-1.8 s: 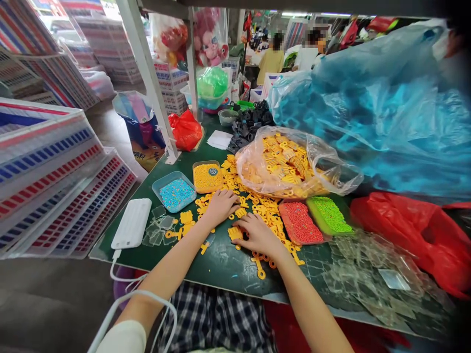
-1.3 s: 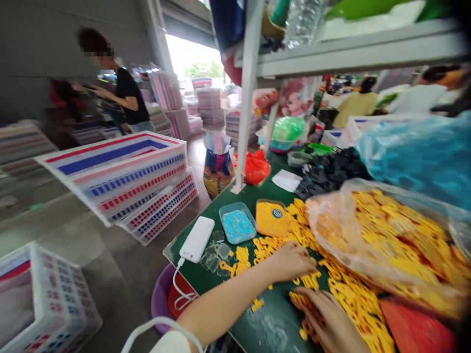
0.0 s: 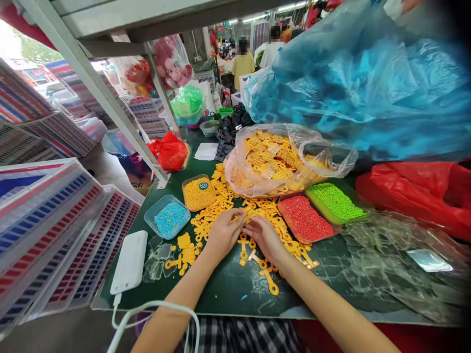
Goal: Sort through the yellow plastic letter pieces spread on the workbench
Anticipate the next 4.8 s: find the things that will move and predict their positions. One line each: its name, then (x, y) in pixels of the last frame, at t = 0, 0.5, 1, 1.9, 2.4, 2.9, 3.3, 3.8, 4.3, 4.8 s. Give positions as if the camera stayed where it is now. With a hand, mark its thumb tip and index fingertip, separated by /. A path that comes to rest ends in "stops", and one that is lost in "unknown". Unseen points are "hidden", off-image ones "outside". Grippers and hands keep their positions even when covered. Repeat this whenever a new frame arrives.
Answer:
yellow plastic slotted toy frame: (243, 220) (247, 217) (244, 216) (237, 247) (234, 248) (231, 249) (230, 249) (231, 246) stops
left hand: (242, 223)/(249, 212) (242, 224)/(253, 216) (241, 219)/(243, 205) (239, 241)/(240, 240) (173, 210)/(176, 208) (168, 226)/(162, 225) (171, 217)/(169, 220) (231, 239)/(229, 239) (232, 239)/(234, 238) (232, 243)/(232, 241)
right hand: (248, 216)/(250, 217) (246, 213)/(241, 216) (247, 215)/(242, 218) (241, 256)/(233, 228) (243, 249)/(237, 238) (240, 242)/(238, 234) (233, 255)/(234, 242) (232, 250)/(234, 241) stops

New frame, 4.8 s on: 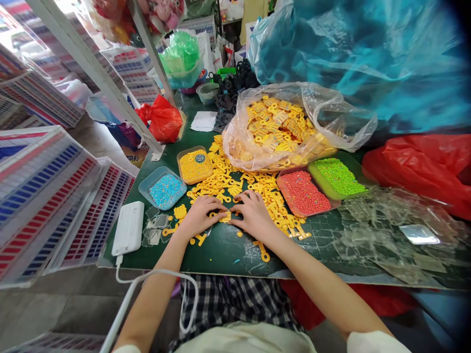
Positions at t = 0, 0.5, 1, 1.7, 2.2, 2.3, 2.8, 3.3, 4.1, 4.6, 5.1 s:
left hand: (227, 214)/(227, 213) (222, 208)/(221, 211) (208, 193)/(207, 193) (205, 167)/(204, 169) (226, 212)/(225, 212) (227, 217)/(227, 216) (227, 219)/(230, 216) (216, 201)/(217, 199) (302, 188)/(299, 187) (295, 190)/(292, 187) (310, 188)/(304, 188)
right hand: (227, 222)/(229, 213) (228, 222)/(229, 214) (227, 226)/(227, 216) (226, 227)/(228, 217) (226, 226)/(227, 216) (226, 226)/(228, 216) (226, 225)/(228, 219) (227, 226)/(230, 221) (408, 203)/(389, 201) (403, 191)/(384, 192) (342, 187)/(342, 183)

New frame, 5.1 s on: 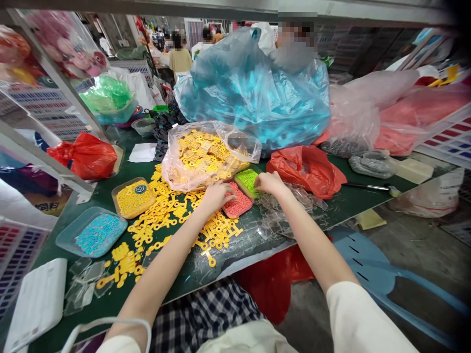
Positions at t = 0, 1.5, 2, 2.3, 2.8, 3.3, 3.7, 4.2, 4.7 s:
left hand: (234, 197)/(231, 197) (170, 245)/(174, 240) (171, 248)/(176, 242) (166, 243)/(171, 238) (168, 243)/(173, 241) (156, 266)/(157, 266) (159, 267)/(160, 268) (164, 247)/(168, 246) (182, 253)/(185, 251)
right hand: (255, 190)/(255, 188) (177, 248)/(179, 250) (174, 249)/(176, 250) (172, 249)/(172, 249) (169, 251)/(169, 250) (170, 247)/(170, 247) (172, 246)/(172, 246) (200, 217)/(197, 216) (247, 183)/(251, 184)

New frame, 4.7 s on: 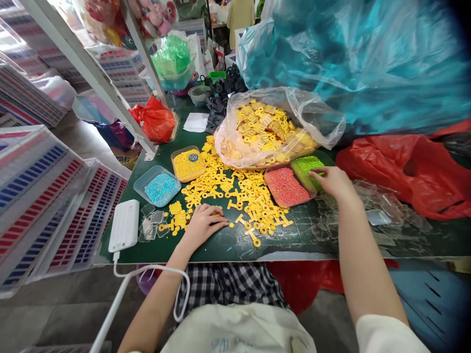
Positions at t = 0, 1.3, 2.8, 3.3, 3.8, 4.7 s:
small clear plastic cover: hidden hidden (236, 206) (222, 205) (216, 210) (217, 213)
left hand: (228, 223)/(229, 222) (275, 192)/(264, 198) (241, 210)/(239, 204) (223, 214)/(223, 196) (217, 218)/(215, 206) (217, 222)/(214, 211)
right hand: (309, 170)/(312, 171) (375, 230)/(342, 217) (245, 210)/(246, 215) (222, 200)/(228, 207) (221, 216)/(220, 204) (223, 216)/(223, 208)

